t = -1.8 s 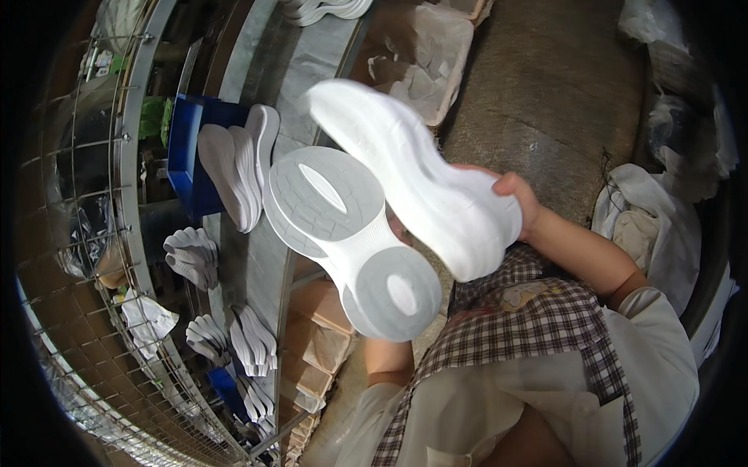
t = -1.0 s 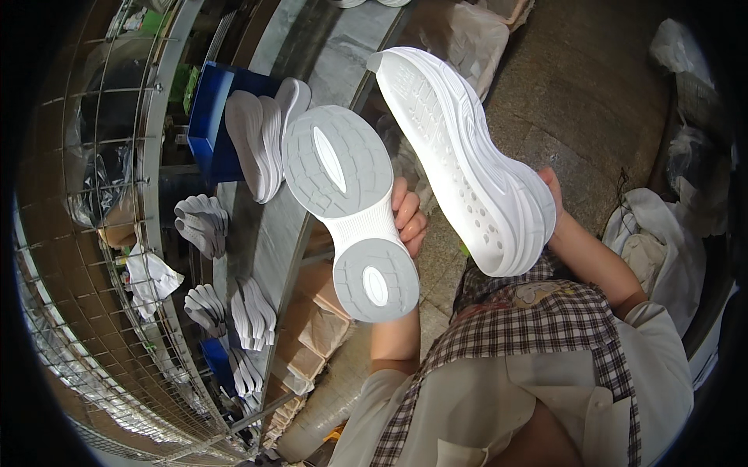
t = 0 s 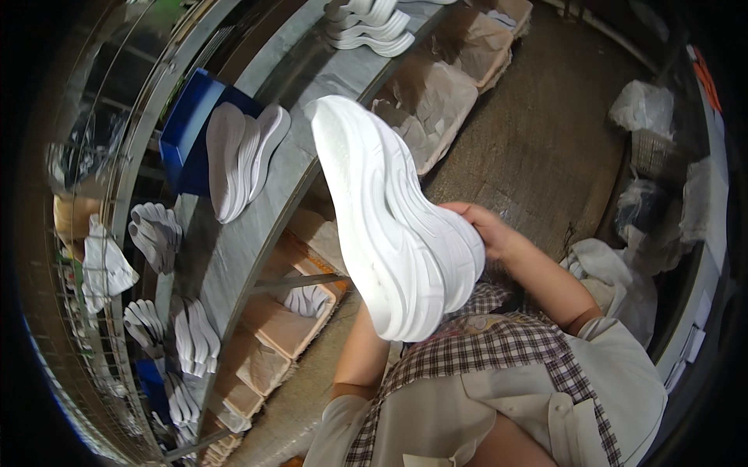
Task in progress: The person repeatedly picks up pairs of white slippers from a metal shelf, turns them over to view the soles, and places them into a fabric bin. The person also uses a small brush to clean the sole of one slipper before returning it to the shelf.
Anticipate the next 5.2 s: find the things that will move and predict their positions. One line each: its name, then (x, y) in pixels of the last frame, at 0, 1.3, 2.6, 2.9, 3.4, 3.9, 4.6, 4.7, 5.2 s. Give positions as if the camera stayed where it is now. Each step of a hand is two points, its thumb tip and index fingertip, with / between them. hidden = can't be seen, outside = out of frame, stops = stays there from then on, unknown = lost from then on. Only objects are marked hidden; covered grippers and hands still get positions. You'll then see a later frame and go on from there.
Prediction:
white shoe sole with grey tread: (365, 222) (323, 118) (293, 308) (300, 398) (301, 458) outside outside outside (223, 463)
stack of white shoe soles: (430, 228) (474, 194) outside (330, 38) hidden hidden hidden hidden hidden
left hand: (381, 214)/(398, 203) (309, 119)/(301, 113) (301, 316)/(295, 304) (309, 407)/(304, 387) (298, 457)/(302, 453) outside outside outside/(239, 466) (218, 462)/(218, 458)
right hand: (464, 208)/(429, 199) (491, 166)/(445, 157) (343, 25)/(350, 26) (240, 159)/(231, 153) (306, 381)/(302, 374) (265, 452)/(264, 452) (216, 439)/(216, 438) (209, 437)/(208, 436) (201, 428)/(199, 424)

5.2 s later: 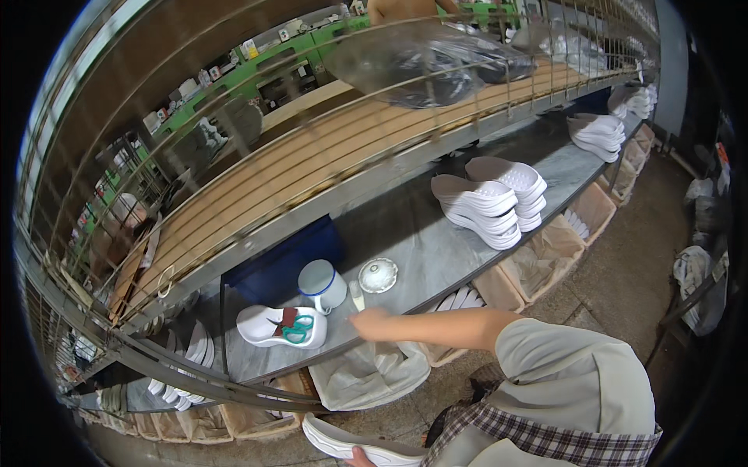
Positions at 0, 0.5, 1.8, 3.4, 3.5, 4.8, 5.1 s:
white shoe sole with grey tread: (362, 445) (329, 439) (331, 424) (342, 428) stops
small white brush: (358, 300) (376, 303) (318, 400) (330, 420) (327, 418) (325, 269) (330, 267)
left hand: (357, 436)/(337, 432) (319, 437)/(313, 427) (332, 424)/(313, 413) (347, 426)/(321, 413) (347, 426)/(321, 414) (344, 428)/(323, 416) (344, 429)/(326, 418)
right hand: (364, 332)/(359, 324) (390, 313)/(380, 295) (343, 394)/(330, 386) (355, 407)/(338, 406) (356, 411)/(338, 411) (332, 266)/(337, 261) (337, 263)/(340, 256)

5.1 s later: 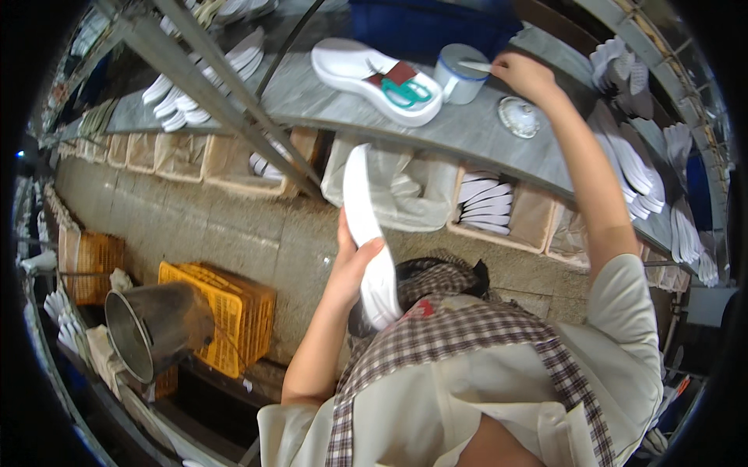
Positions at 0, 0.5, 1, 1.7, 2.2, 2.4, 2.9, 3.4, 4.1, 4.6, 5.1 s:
white shoe sole with grey tread: (368, 237) (375, 238) (377, 242) (373, 244) (359, 229) (343, 226) (350, 219) (568, 285) (643, 345) (657, 333) (676, 331)
small white brush: (484, 68) (398, 207) (403, 195) (398, 226) (485, 105) (515, 138) (484, 124) (484, 124) hidden hidden hidden
left hand: (379, 242)/(351, 211) (386, 240)/(363, 209) (388, 246)/(364, 211) (386, 247)/(362, 213) (374, 252)/(345, 206) (352, 251)/(340, 211) (349, 238)/(352, 204) (564, 303)/(562, 273) (562, 309)/(562, 304) (602, 280)/(595, 281) (627, 303)/(623, 300)
right hand: (494, 70)/(497, 68) (421, 219)/(411, 204) (425, 211)/(410, 194) (424, 235)/(410, 224) (500, 130)/(492, 123) (515, 135)/(507, 134) (479, 153)/(487, 142) (566, 337)/(558, 317) (630, 366)/(629, 361) (650, 352)/(647, 349) (670, 348)/(668, 345)

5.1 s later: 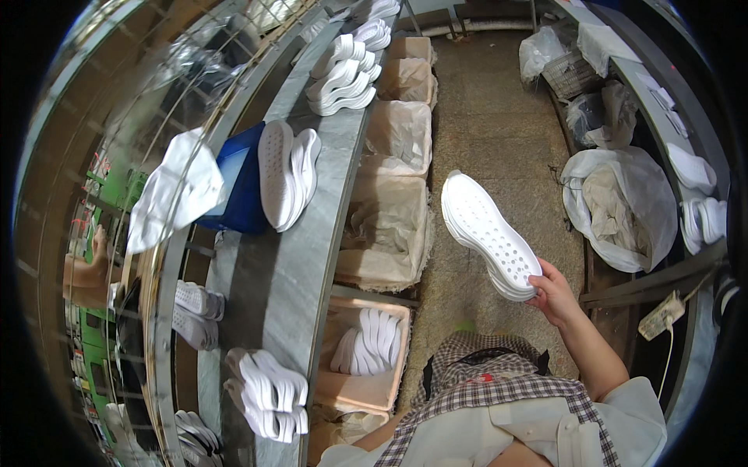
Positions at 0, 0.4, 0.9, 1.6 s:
white shoe sole with grey tread: (490, 237) (399, 84) (332, 53) (335, 50)
left hand: (430, 383)/(427, 385) (438, 311)/(436, 313) (435, 290)/(434, 291) (397, 253)/(396, 248)
right hand: (531, 277)/(526, 258) (438, 90)/(437, 82) (331, 57)/(341, 61) (463, 134)/(462, 142)

